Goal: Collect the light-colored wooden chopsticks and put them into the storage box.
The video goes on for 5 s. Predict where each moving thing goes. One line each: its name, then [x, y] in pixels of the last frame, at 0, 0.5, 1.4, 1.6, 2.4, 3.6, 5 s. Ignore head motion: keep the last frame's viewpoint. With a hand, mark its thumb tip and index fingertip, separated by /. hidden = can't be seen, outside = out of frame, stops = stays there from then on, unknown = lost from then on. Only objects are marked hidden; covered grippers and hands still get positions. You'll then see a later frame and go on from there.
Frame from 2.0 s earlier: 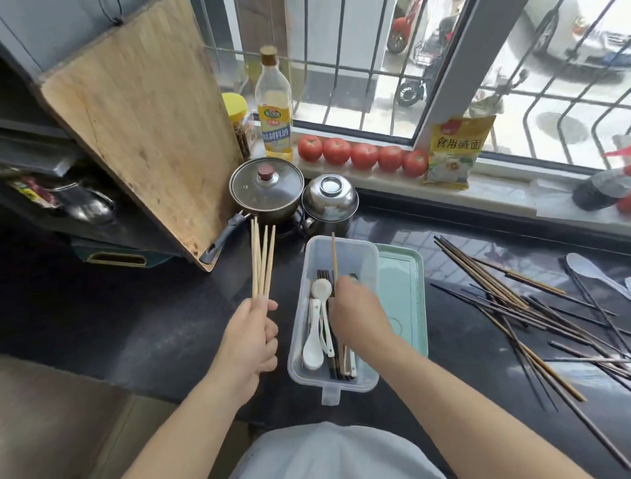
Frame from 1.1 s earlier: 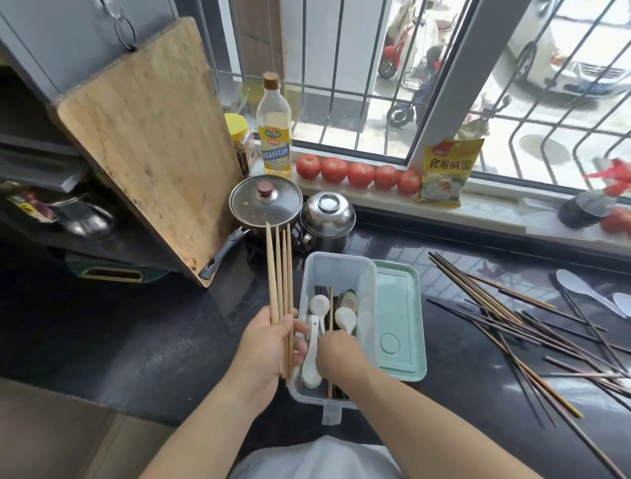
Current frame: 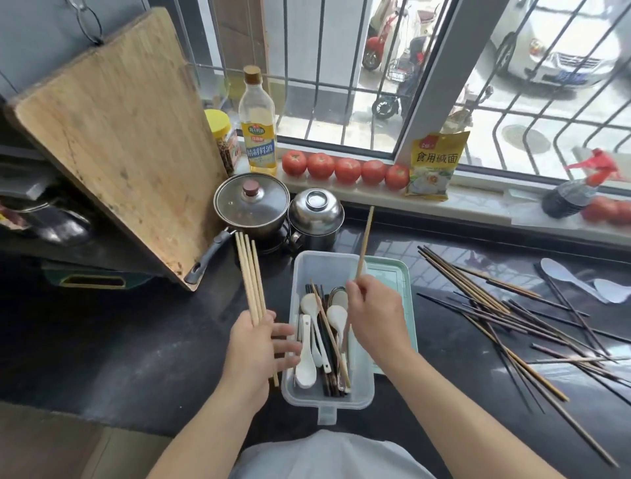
bunch of light wooden chopsticks: [257, 304] [254, 307] [259, 306] [260, 308] [257, 309] [257, 317] [293, 303]
light wooden chopstick: [359, 275] [326, 333] [325, 332] [325, 333] [326, 338] [330, 340] hidden
left hand: [270, 312]/[278, 313] [264, 314]/[270, 313] [270, 312]/[278, 310] [269, 314]/[278, 312] [266, 315]/[274, 314] [264, 324]/[273, 323] [294, 322]/[308, 332]
right hand: [353, 282]/[353, 301] [333, 335]/[327, 335] [329, 339]/[327, 332] [329, 339]/[327, 334] [328, 337]/[324, 331] [331, 337]/[331, 335] [298, 307]/[297, 328]

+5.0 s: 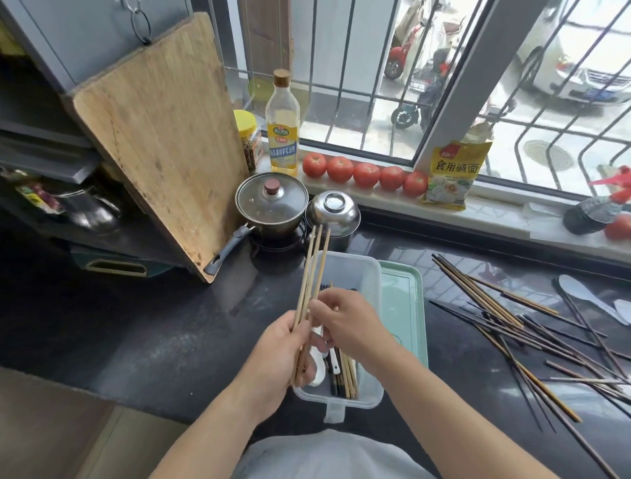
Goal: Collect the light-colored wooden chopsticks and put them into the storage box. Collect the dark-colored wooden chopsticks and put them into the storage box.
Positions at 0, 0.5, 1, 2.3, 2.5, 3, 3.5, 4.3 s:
bunch of light wooden chopsticks: [306, 301] [285, 300] [305, 302] [346, 331] stops
light wooden chopstick: [317, 294] [339, 330] [343, 343] hidden hidden hidden hidden hidden
light wooden chopstick: hidden hidden hidden [362, 295] [331, 329] hidden hidden hidden
bunch of dark wooden chopsticks: [574, 431] [574, 431] [574, 431] [574, 431] [574, 431] [574, 431] [574, 431] [536, 391]
left hand: [308, 316]/[321, 328] [283, 318]/[296, 314] [311, 316]/[323, 342] [283, 330]/[296, 326] [277, 328]/[289, 323] [326, 334]/[342, 336] [494, 419]/[508, 428] [560, 422]/[558, 423]
right hand: [312, 302]/[310, 323] [349, 329]/[342, 329] [310, 307]/[313, 332] [364, 296]/[365, 312] [337, 330]/[335, 335] [414, 350]/[424, 376] [570, 463]/[570, 474] [580, 451]/[570, 447]

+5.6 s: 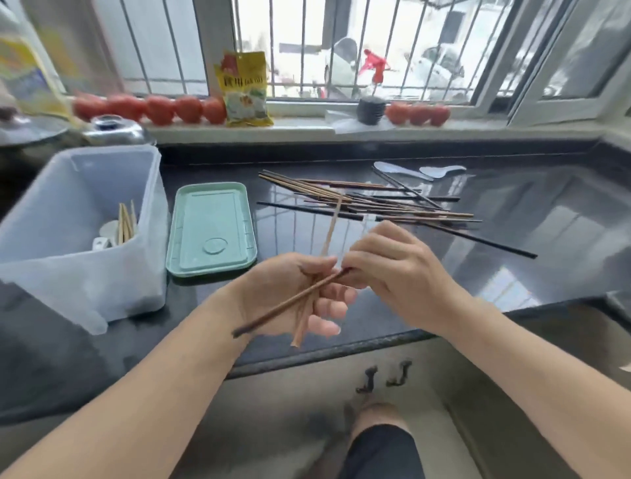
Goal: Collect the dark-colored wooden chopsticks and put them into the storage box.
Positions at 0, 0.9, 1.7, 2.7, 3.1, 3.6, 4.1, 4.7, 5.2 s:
bunch of dark wooden chopsticks: [315, 281] [281, 250] [327, 230] [325, 220] [325, 222] [326, 221] [327, 220] [299, 172] [287, 174]
orange-brown wooden chopstick: [317, 277] [284, 263] hidden hidden hidden hidden hidden hidden hidden
dark brown wooden chopstick: hidden [377, 200] [334, 232] hidden hidden hidden hidden hidden hidden
brown wooden chopstick: hidden hidden hidden [425, 217] [470, 174] hidden hidden hidden hidden
few brown wooden chopsticks: hidden hidden hidden hidden [415, 210] [409, 207] [473, 201] [356, 164] [293, 173]
left hand: [339, 262]/[363, 284] [297, 239]/[307, 254] [343, 225]/[350, 229] [331, 206]/[341, 205] [331, 206]/[340, 205] [333, 206]/[341, 205] [334, 207]/[342, 207] [314, 178]/[328, 173] [301, 176]/[307, 177]
right hand: [350, 257]/[347, 262] [377, 220]/[374, 232] [496, 250]/[494, 252] [445, 228]/[431, 218] [473, 178]/[476, 189] [432, 215]/[427, 215] [487, 211]/[477, 213] [338, 174]/[329, 183] [288, 201]/[277, 194]

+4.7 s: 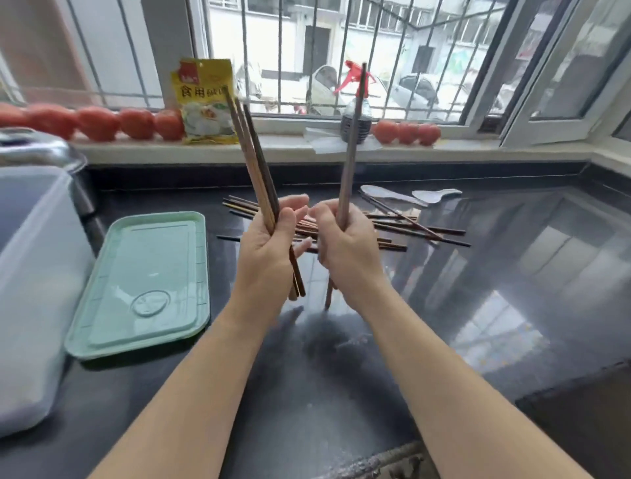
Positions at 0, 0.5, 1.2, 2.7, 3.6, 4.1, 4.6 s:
bunch of dark wooden chopsticks: [268, 202] [252, 204] [214, 210] [222, 195] stops
few brown wooden chopsticks: [345, 193] [259, 204] hidden hidden hidden hidden hidden
left hand: [287, 211]/[307, 205] [270, 208]/[279, 209] [240, 214]/[242, 228] [244, 206]/[242, 211] [237, 220]/[242, 228] stops
right hand: [321, 206]/[309, 217] [253, 241]/[239, 232] [365, 240]/[351, 233] [269, 245]/[251, 238] [354, 227]/[345, 222] [334, 224]/[331, 231] [333, 208]/[330, 230]

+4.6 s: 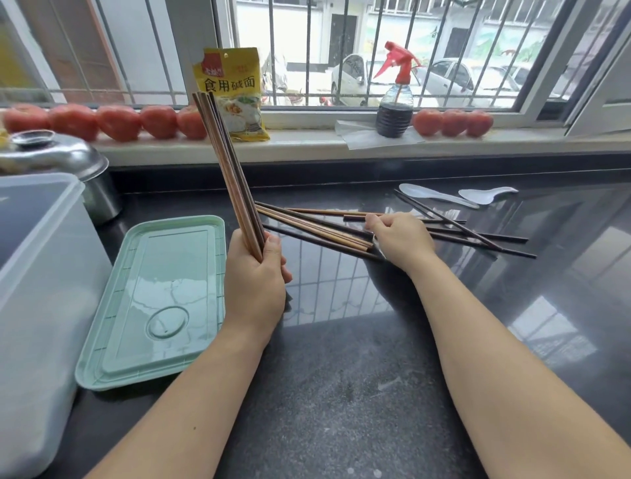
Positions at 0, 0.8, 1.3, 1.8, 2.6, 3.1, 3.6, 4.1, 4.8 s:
bunch of dark wooden chopsticks: [243, 202] [242, 204] [268, 196] [267, 202] [249, 203] [343, 207] [334, 203] [329, 203] [322, 204]
handful of brown and black chopsticks: [317, 228] [324, 236] [391, 184] [304, 207] [252, 204] hidden hidden hidden hidden
small bunch of dark chopsticks: [449, 219] [449, 219] [449, 219] [449, 219] [449, 219] [463, 226] [457, 201] [472, 223] [466, 190]
left hand: [267, 229]/[272, 238] [267, 231]/[271, 241] [300, 236]/[301, 223] [295, 237]/[304, 226] [289, 229]/[281, 241] [359, 230]/[351, 242] [352, 228]/[345, 237] [350, 226]/[343, 236] [345, 222]/[341, 228]
right hand: [370, 213]/[366, 237] [346, 246]/[342, 242] [335, 213]/[313, 223] [296, 242]/[283, 235] [360, 261]/[332, 245] [440, 214]/[431, 205] [491, 220]/[480, 213] [506, 232]/[479, 224] [466, 202]/[464, 206]

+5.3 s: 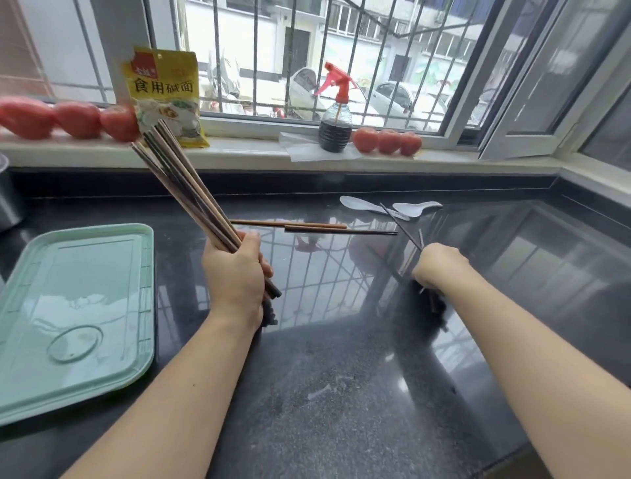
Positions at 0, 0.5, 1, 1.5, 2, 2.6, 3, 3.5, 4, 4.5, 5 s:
bunch of dark wooden chopsticks: [214, 219] [222, 215] [167, 226] [199, 214] [198, 211] [199, 211] [197, 213] [197, 213] [200, 211] [251, 214] [277, 220]
small bunch of dark chopsticks: [419, 247] [375, 205] [240, 220] [291, 201] [293, 212] [300, 229] [293, 213] [362, 220] [356, 261] [358, 211] [308, 208]
left hand: [249, 231]/[245, 235] [256, 230]/[252, 234] [219, 237]/[216, 238] [231, 230]/[232, 234] [232, 230]/[232, 236] [233, 228]/[233, 232] [232, 229]/[232, 234] [226, 231]/[226, 230] [231, 231]/[230, 233] [277, 238]/[271, 243] [295, 255]/[300, 244]
right hand: [428, 274]/[432, 267] [386, 219]/[386, 220] [226, 249]/[245, 254] [305, 213]/[301, 221] [305, 215]/[309, 220] [299, 237]/[317, 238] [304, 221]/[308, 221] [354, 217]/[350, 217] [360, 257]/[364, 249] [338, 203]/[339, 218] [293, 219]/[267, 216]

